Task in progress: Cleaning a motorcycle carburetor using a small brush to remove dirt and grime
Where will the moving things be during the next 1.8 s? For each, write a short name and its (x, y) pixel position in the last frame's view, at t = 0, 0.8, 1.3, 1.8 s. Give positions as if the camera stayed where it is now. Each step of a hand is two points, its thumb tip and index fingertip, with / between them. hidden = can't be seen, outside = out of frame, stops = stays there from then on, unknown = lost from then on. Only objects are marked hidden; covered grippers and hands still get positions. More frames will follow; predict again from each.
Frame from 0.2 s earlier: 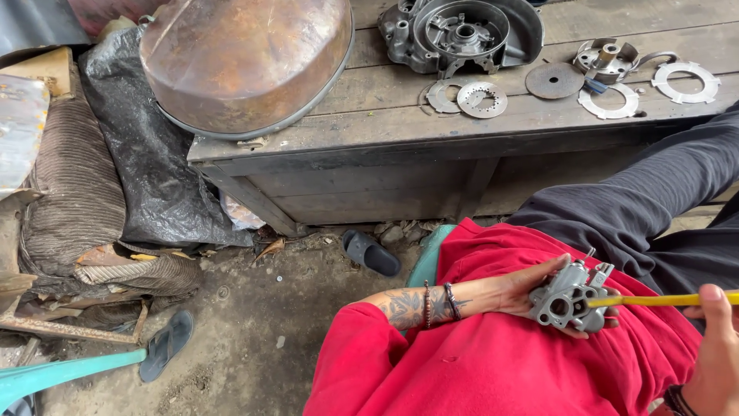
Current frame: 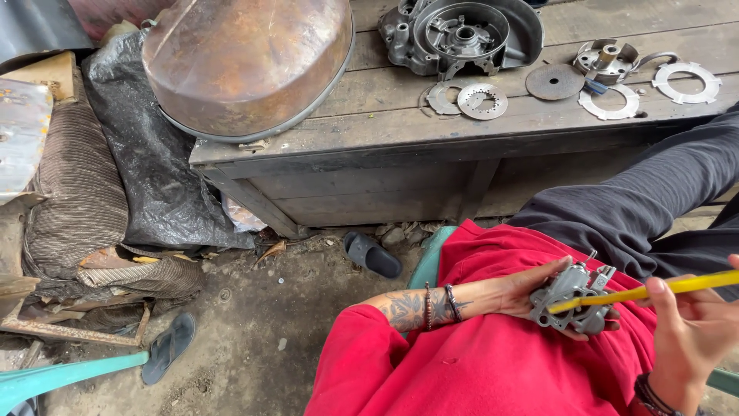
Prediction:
small yellow brush: (652, 290) (667, 307) (674, 300) (680, 296)
right hand: (660, 278)/(691, 266) (720, 291)/(706, 308) (701, 286)/(731, 283) (695, 281)/(728, 277)

